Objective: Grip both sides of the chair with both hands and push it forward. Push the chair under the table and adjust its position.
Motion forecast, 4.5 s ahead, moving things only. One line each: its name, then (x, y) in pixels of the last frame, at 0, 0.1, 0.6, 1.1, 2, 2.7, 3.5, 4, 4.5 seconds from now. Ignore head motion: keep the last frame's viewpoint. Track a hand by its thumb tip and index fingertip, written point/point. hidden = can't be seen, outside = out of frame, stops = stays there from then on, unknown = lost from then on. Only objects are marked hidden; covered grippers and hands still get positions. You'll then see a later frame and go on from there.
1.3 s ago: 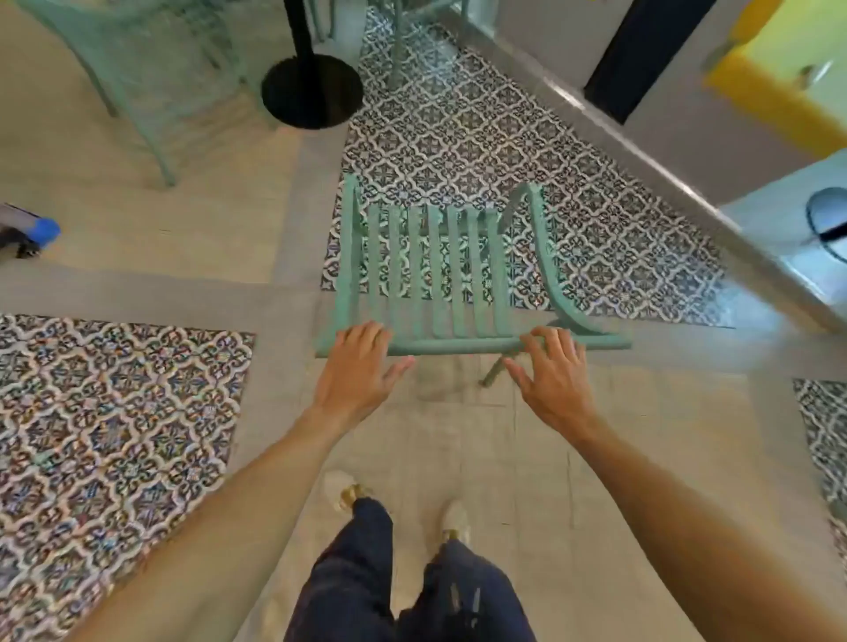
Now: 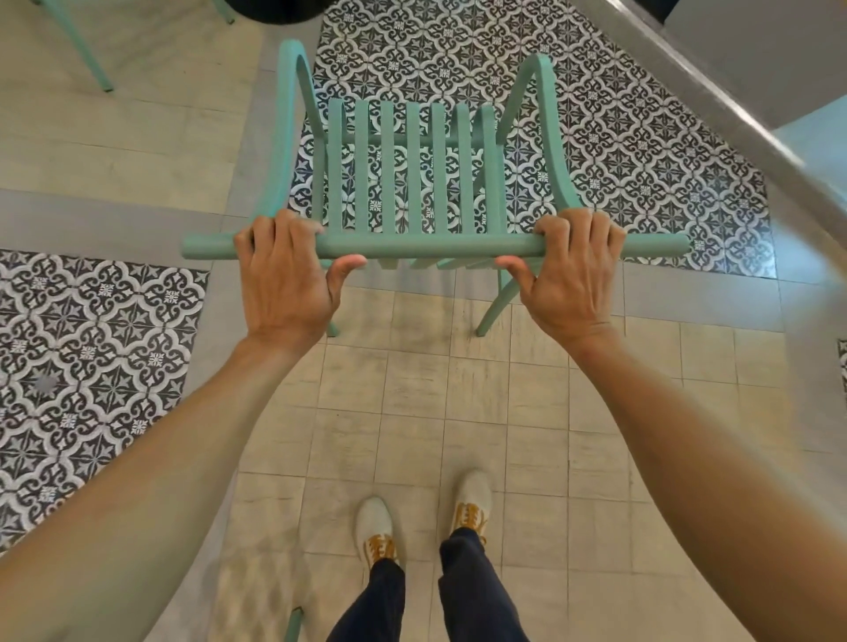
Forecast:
mint green slatted armchair: (421, 192) (429, 186) (491, 95) outside outside outside outside outside outside
left hand: (354, 247)/(308, 232) (362, 242)/(316, 227) (447, 153)/(394, 155) (505, 60)/(454, 69) outside outside outside outside outside
right hand: (504, 248)/(547, 234) (512, 241)/(554, 227) (578, 142)/(612, 130) (614, 34)/(634, 22) outside outside outside outside outside

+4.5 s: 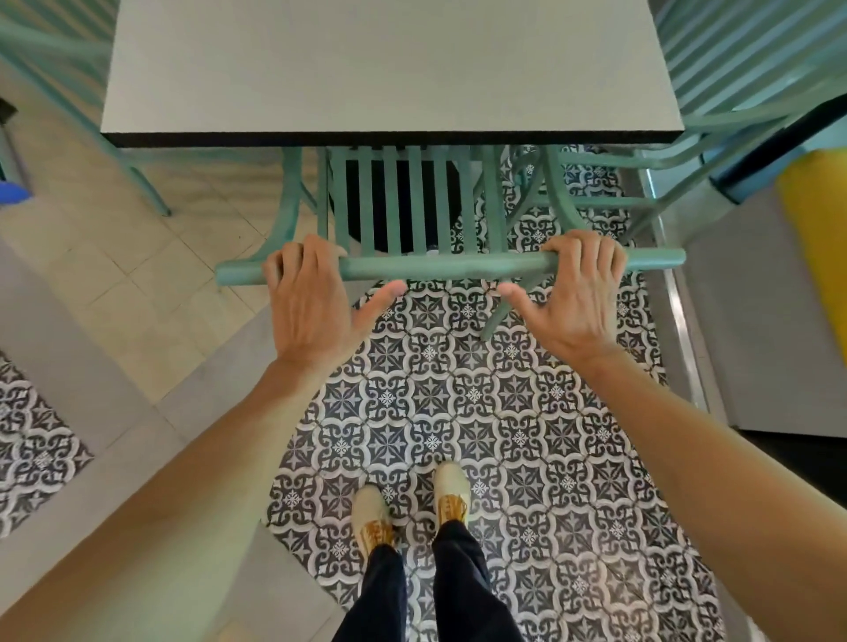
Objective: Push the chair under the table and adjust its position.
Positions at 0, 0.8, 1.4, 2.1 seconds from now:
mint green slatted armchair: (423, 212) (395, 236) (383, 236) (399, 231)
left hand: (398, 276)/(337, 267) (354, 293)/(297, 289) (339, 297)/(283, 292) (367, 294)/(309, 294)
right hand: (505, 278)/(553, 252) (465, 297)/(518, 284) (452, 305)/(508, 290) (478, 296)/(531, 280)

